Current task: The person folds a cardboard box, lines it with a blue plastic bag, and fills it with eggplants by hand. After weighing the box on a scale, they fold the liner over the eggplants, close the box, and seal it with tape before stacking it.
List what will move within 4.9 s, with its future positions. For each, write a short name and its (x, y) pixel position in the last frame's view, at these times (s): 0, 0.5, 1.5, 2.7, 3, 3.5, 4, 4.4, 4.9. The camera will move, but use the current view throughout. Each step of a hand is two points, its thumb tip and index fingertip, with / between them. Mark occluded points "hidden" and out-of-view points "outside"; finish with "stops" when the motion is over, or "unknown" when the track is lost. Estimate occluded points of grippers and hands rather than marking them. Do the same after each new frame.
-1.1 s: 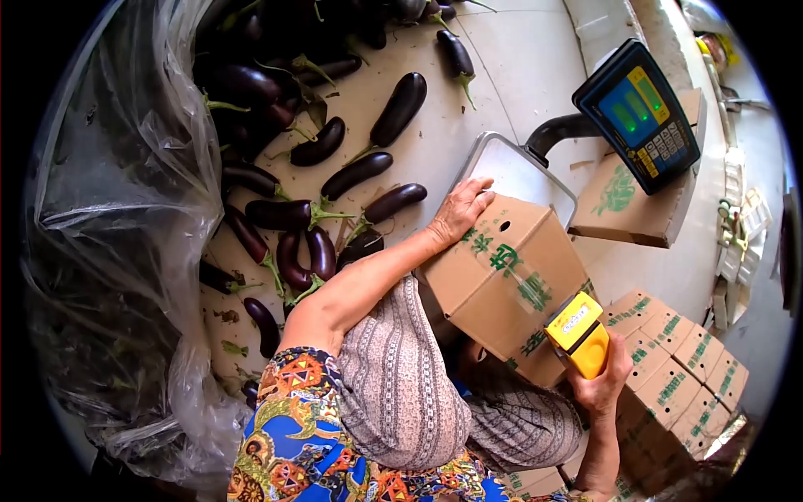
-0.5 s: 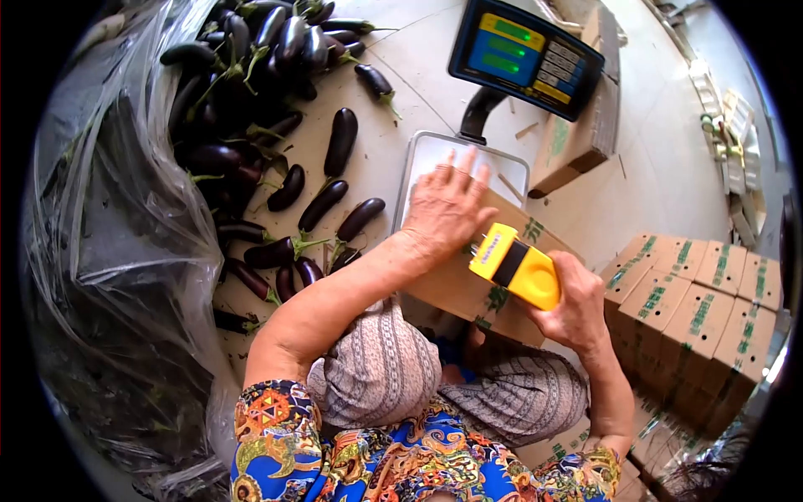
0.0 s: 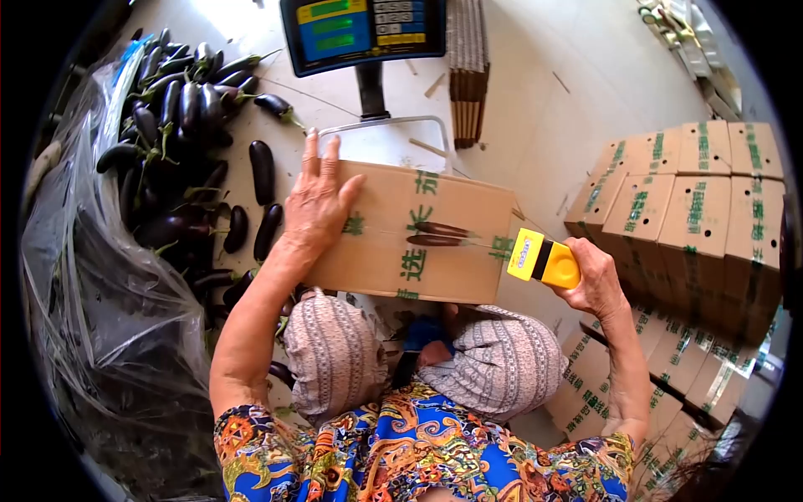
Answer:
cardboard box with eggplant print: (404, 233) (412, 234) (414, 234) (394, 238) (429, 244) (554, 215) (583, 198) (582, 198) (578, 204)
yellow tape dispenser: (543, 260) (509, 260) (498, 250) (527, 291) stops
left hand: (356, 178)/(333, 138) (339, 164)/(308, 132) (333, 164)/(315, 136) (329, 161)/(361, 163) (376, 156)/(401, 167) (646, 152)/(632, 151) (508, 229)/(498, 201) (530, 228)/(523, 199) (533, 235)/(528, 208)
right hand: (550, 277)/(563, 246) (519, 271)/(532, 246) (507, 240)/(509, 234) (482, 195)/(460, 188) (505, 231)/(483, 224) (516, 252)/(499, 245) (560, 260)/(586, 257) (567, 251)/(569, 256) (564, 256)/(568, 258)

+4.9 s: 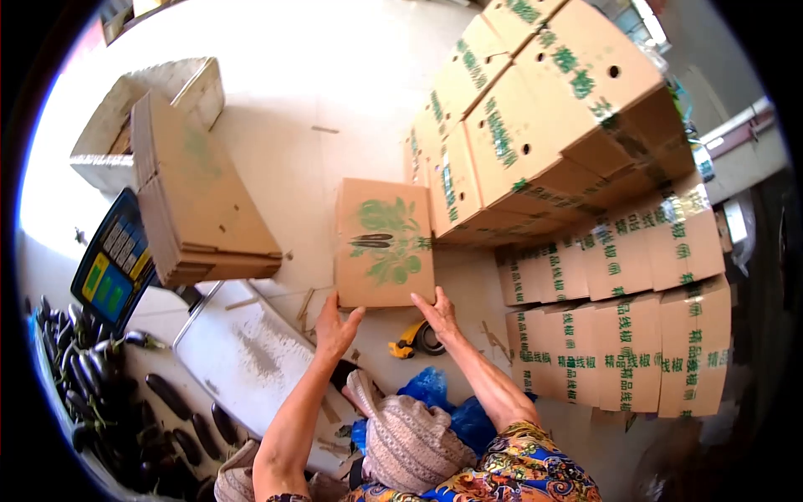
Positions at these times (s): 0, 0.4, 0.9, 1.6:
cardboard box with eggplant print: (384, 243) (349, 253) (346, 251) (351, 221)
left hand: (360, 312)/(341, 290) (297, 279)/(274, 267) (330, 313)/(294, 287) (281, 329)/(280, 308)
right hand: (412, 296)/(424, 288) (340, 349)/(344, 334) (395, 246)/(417, 226) (380, 281)/(397, 275)

